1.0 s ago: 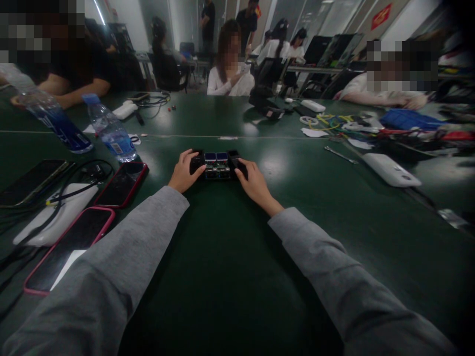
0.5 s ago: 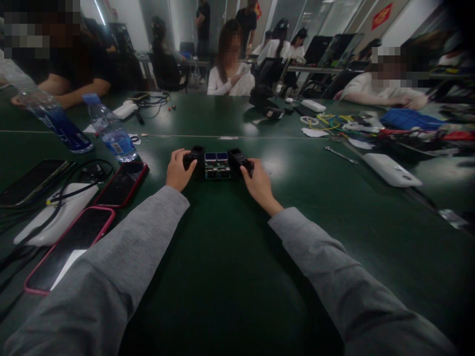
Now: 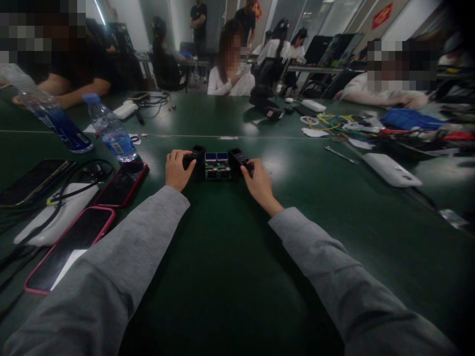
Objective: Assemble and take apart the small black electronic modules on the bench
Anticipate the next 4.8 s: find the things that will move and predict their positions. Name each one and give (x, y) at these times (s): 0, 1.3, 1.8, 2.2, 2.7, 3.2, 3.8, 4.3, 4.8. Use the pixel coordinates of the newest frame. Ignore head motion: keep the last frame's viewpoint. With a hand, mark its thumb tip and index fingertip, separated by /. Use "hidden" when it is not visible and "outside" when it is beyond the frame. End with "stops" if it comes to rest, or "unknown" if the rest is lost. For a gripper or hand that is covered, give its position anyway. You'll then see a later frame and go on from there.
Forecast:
left hand: (193, 161)/(190, 154) (198, 165)/(198, 159) (197, 166)/(199, 158) (198, 166)/(201, 158) (197, 167)/(190, 151) (199, 172)/(198, 154) stops
right hand: (244, 168)/(247, 164) (245, 166)/(246, 164) (246, 167)/(246, 164) (245, 168)/(246, 162) (245, 169)/(246, 160) (242, 171)/(241, 158) (236, 175)/(238, 155) stops

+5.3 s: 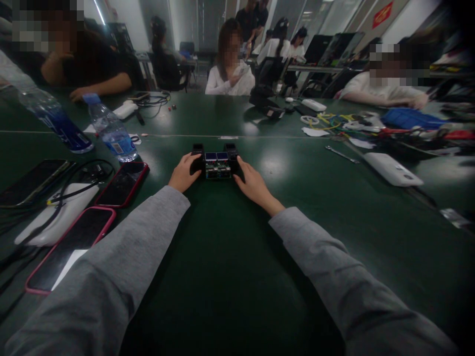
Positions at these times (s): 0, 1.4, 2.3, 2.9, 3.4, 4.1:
black plastic phone casing: (197, 159) (195, 152) stops
left hand: (199, 172)/(200, 156) (197, 167)/(203, 163) (200, 172)/(202, 168) stops
right hand: (236, 176)/(237, 155) (238, 174)/(237, 161) (238, 175)/(236, 160) (236, 178)/(232, 163) stops

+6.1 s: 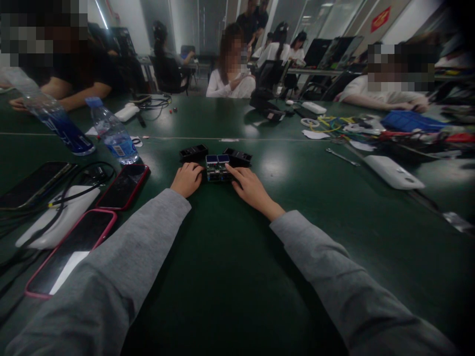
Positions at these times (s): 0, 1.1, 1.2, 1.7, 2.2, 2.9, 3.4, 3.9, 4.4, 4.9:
black plastic phone casing: (238, 157) (236, 158) (236, 157) (244, 164) (244, 168) (248, 168) (322, 194) outside outside hidden
left hand: (200, 174)/(204, 170) (200, 174)/(204, 169) (200, 175)/(204, 169) (200, 175)/(203, 170) (200, 175)/(203, 170) (200, 174)/(203, 170) (200, 174)/(203, 169) (197, 173)/(201, 170) (199, 177)/(200, 185) (202, 173)/(203, 179)
right hand: (235, 182)/(227, 164) (243, 175)/(241, 154) (241, 176)/(240, 157) (248, 169)/(249, 158) (244, 169)/(249, 161) (247, 170)/(255, 161) unknown

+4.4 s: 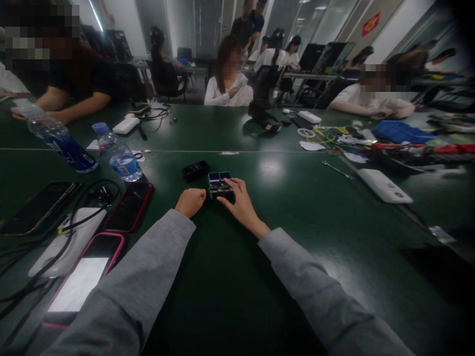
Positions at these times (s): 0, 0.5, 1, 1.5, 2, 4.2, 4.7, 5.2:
right hand: (221, 198)/(224, 179) (226, 197)/(225, 184) (237, 189)/(235, 181) (239, 188)/(238, 182) (240, 185)/(240, 179) unknown

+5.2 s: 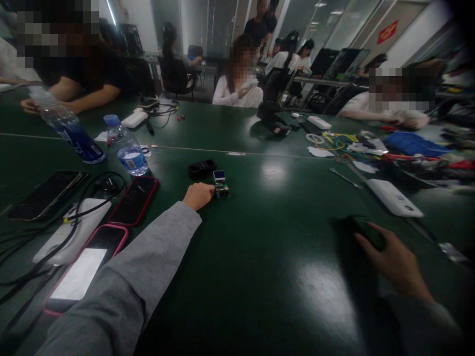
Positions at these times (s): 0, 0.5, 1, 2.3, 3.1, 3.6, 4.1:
black plastic phone casing: (202, 168) (202, 168) (202, 168) (202, 168) (204, 171) (204, 170) (212, 175)
green circuit board with small screen: (221, 184) (221, 184) (221, 184) (232, 186) (241, 184) (310, 220) outside
left hand: (211, 192)/(212, 196) (207, 189)/(211, 195) (208, 187)/(214, 193) (206, 184)/(215, 187) (201, 179)/(200, 167) (203, 180)/(200, 168) (212, 184)/(210, 173)

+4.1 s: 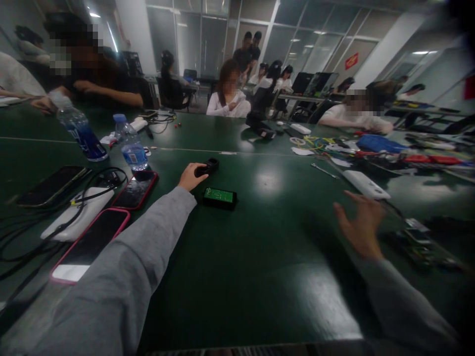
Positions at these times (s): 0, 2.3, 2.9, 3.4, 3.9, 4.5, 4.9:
black plastic phone casing: (207, 168) (340, 211) (219, 177) stops
left hand: (207, 174)/(205, 165) (210, 171)/(211, 178) (209, 170)/(209, 166) stops

